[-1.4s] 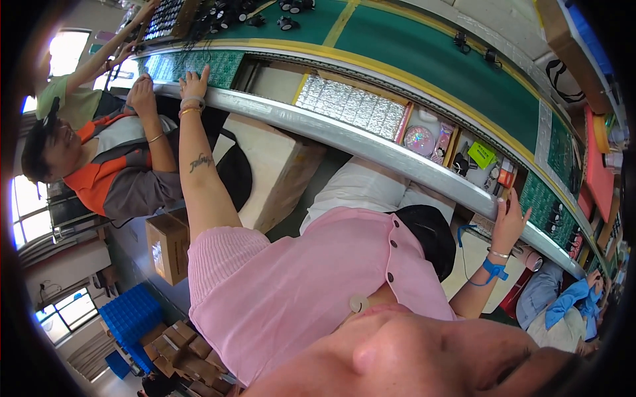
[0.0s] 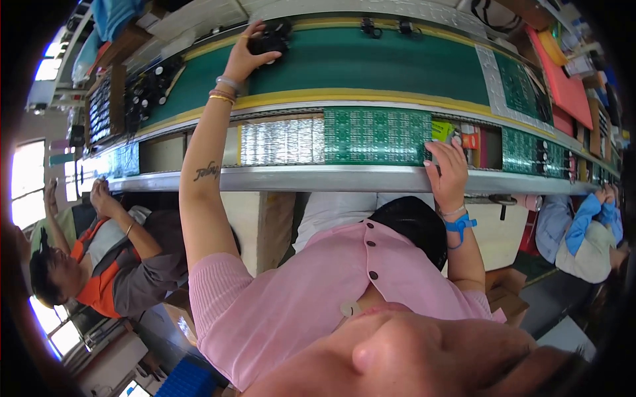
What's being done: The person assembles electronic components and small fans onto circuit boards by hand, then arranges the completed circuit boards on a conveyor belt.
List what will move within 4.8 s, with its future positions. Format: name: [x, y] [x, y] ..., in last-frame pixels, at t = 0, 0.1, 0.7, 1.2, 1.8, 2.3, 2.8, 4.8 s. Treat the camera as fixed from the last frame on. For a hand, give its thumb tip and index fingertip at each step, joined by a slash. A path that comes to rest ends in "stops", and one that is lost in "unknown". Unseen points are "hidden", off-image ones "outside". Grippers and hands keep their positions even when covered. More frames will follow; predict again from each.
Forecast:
bunch of black wired components: [270, 40] [328, 36] [405, 54] stops
black round wired component: hidden hidden [346, 59] [371, 102] [436, 126] [437, 121] [450, 123] [449, 117]
black round wired component: hidden hidden hidden [354, 31] [335, 35] [350, 77] hidden [438, 137]
left hand: [275, 54]/[259, 20] [334, 58]/[325, 17] [372, 72]/[360, 50] [374, 115]/[384, 108] [340, 37]/[342, 18] [332, 63]/[345, 62] [348, 73]/[356, 63] [277, 13]/[287, 15]
right hand: [426, 161]/[431, 147] [425, 163]/[430, 148] [416, 167]/[424, 151] [410, 129]/[395, 109] [440, 140]/[442, 121] [427, 128]/[428, 114] [428, 128]/[427, 113] [429, 149]/[432, 137]

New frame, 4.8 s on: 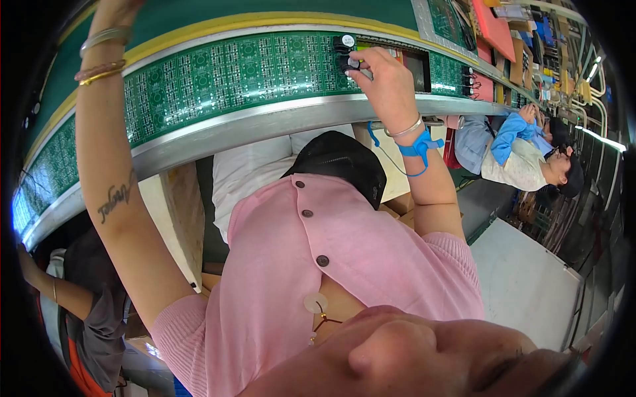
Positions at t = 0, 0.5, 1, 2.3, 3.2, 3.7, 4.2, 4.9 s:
green circuit board: [286, 65] [286, 65] [286, 65] [286, 65] [348, 56] [439, 72] [448, 74] [448, 74]
green circuit board: [164, 96] [164, 96] [164, 96] [164, 96] [154, 95] [344, 61] [350, 65] [350, 65]
black round wired component: [350, 62] [348, 62] [467, 80] stops
black round wired component: hidden [289, 13] [319, 39] [354, 83] [468, 91] stops
black round wired component: hidden hidden hidden hidden hidden outside outside [398, 56]
left hand: outside [257, 4]/outside [313, 26]/[319, 41] [300, 5]/[310, 13] [123, 131]/[96, 123] [280, 50]/[267, 13] outside outside
right hand: [351, 74]/[354, 60] [346, 72]/[348, 60] [315, 69]/[343, 25] [347, 93]/[353, 79] [281, 119]/[312, 61] [395, 78]/[425, 63] [352, 69]/[381, 29] [395, 62]/[398, 49]

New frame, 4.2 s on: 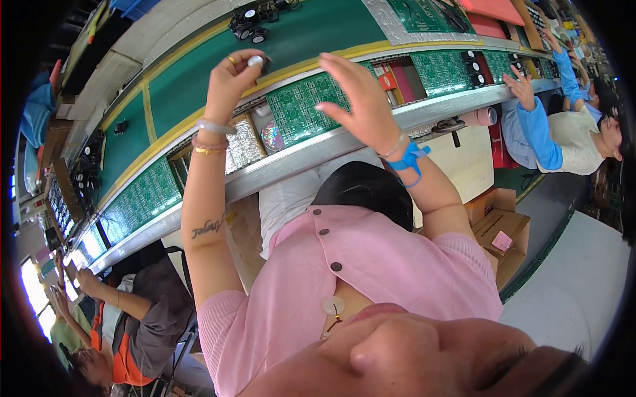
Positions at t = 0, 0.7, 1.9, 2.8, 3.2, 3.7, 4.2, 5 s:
black round wired component: [258, 65] [375, 73] [366, 69] [361, 71] stops
black round wired component: hidden hidden [301, 62] [312, 70] [382, 82] [373, 85] [369, 86] [365, 85]
black round wired component: hidden hidden hidden hidden hidden [298, 66] [301, 66] [392, 100]
left hand: [262, 65]/[256, 51] [258, 41]/[261, 29] [294, 65]/[307, 59] [306, 71]/[320, 80] [325, 59]/[321, 46] [293, 60]/[295, 46] [282, 92]/[288, 68] [317, 103]/[323, 72]
right hand: [319, 108]/[323, 64] [377, 80]/[375, 66] [368, 75]/[367, 65] [325, 89]/[321, 61] [389, 94]/[382, 74] [379, 94]/[378, 81] [377, 94]/[376, 82] [375, 119]/[366, 95]

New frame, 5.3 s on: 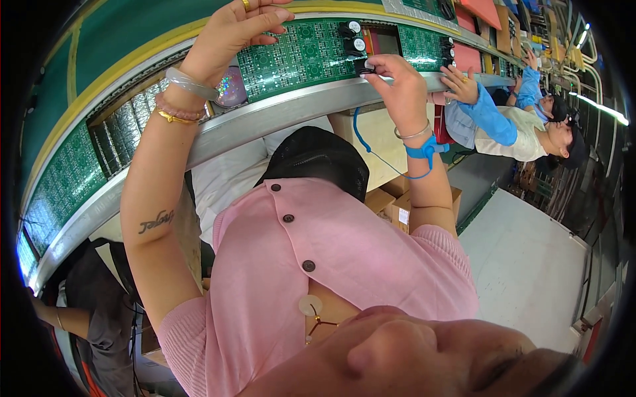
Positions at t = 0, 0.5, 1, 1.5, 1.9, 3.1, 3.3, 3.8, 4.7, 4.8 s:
green circuit board: [300, 58] [300, 58] [300, 58] [419, 48] [458, 55] stops
green circuit board: [65, 179] [65, 179] [65, 179] [63, 182] [197, 82] [270, 67] stops
black round wired component: [365, 67] [362, 66] [480, 71] [480, 71] [480, 71] [480, 71] [480, 71] hidden hidden hidden
black round wired component: hidden hidden hidden hidden outside outside outside [334, 30] [327, 30] [327, 30]
black round wired component: hidden hidden hidden hidden hidden outside outside [248, 2] [277, 15] [280, 22]
left hand: [282, 13]/[287, 4] [287, 18]/[291, 9] outside [57, 192]/[42, 204] [151, 151]/[130, 131] outside [231, 9]/outside [232, 2]/outside [261, 20]/[273, 0] [267, 25]/[278, 3]
right hand: [369, 77]/[373, 63] [365, 74]/[368, 63] [273, 132]/[271, 87] [348, 64]/[358, 49] outside outside outside [330, 41]/[332, 23] [301, 47]/[310, 4] [280, 50]/[288, 5]

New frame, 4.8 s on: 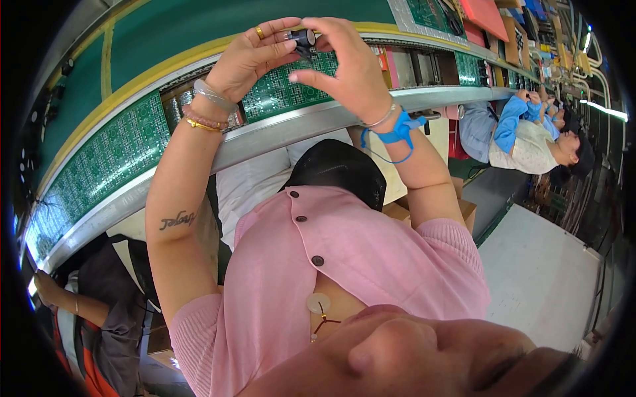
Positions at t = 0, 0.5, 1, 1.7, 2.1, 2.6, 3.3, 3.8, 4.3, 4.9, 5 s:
green circuit board: [288, 91] [288, 91] [288, 91] [288, 91] [288, 91] [288, 91] [288, 91] [288, 91] [309, 74] [434, 65] [434, 65]
green circuit board: [121, 142] [121, 142] [121, 142] [121, 142] [121, 142] [121, 142] [121, 142] [121, 142] [121, 142] [153, 116] [189, 104]
green circuit board: [58, 200] [58, 200] [58, 200] [58, 200] [58, 200] [58, 200] [58, 200] [58, 200] [58, 200] [77, 164] [91, 162]
black round wired component: [303, 40] [359, 71] [357, 66] [450, 67] stops
black round wired component: hidden hidden hidden outside [306, 72] [363, 88] [363, 84] [452, 79] stops
left hand: [292, 42]/[300, 22] [278, 30]/[288, 21] [279, 31]/[288, 23] outside [309, 59]/[324, 49] [273, 17]/[294, 7] [283, 20]/[294, 19] [272, 20]/[280, 16] [186, 29]/[179, 11] [83, 192]/[70, 194] [101, 183]/[83, 194]
right hand: [304, 65]/[311, 25] [356, 79]/[362, 65] [349, 74]/[355, 65] [349, 93]/[354, 73] [321, 95]/[317, 52] [362, 98]/[371, 82] [352, 92]/[360, 80] [349, 88]/[357, 65] [240, 158]/[227, 116] [331, 19]/outside outside

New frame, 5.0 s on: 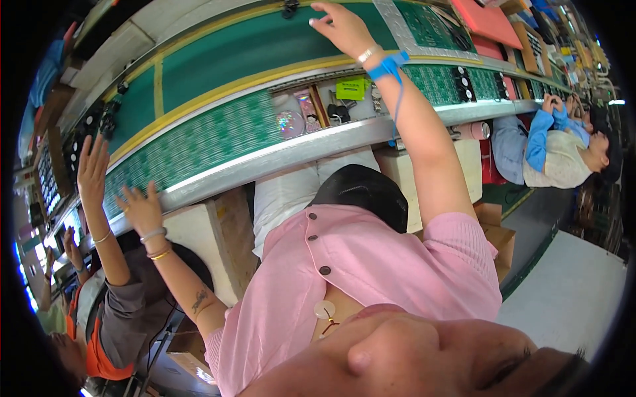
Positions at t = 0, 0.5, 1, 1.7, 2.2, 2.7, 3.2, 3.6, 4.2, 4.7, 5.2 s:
green circuit board: [229, 129] [334, 97] stops
green circuit board: [142, 171] [226, 126] stops
black round wired component: [289, 9] [297, 16] [353, 60] [322, 73] [381, 72] [377, 74] stops
bunch of black wired components: [107, 119] [96, 117] [150, 66] [222, 37] [222, 37] hidden hidden hidden hidden hidden hidden
black round wired component: hidden hidden hidden [216, 50] [214, 49] [247, 51] [307, 60] [312, 64] [328, 70] [382, 90] [374, 84]
left hand: [149, 188]/[132, 195] [140, 110]/[109, 107] [156, 78]/[139, 66] [323, 88]/[326, 68] [227, 55]/[215, 40] [283, 40]/[297, 28] [303, 54]/[317, 47] [311, 57]/[324, 51] [329, 66]/[336, 65] [207, 45]/[196, 33] [257, 32]/[273, 26]
right hand: [307, 23]/[313, 7] [298, 11]/[293, 8] [359, 59]/[344, 48] [330, 93]/[336, 51] [381, 86]/[383, 68] [383, 83]/[380, 67] [384, 80]/[380, 67] [379, 80]/[377, 67] [334, 86]/[333, 61] [395, 102]/[395, 86] [386, 94]/[388, 81]

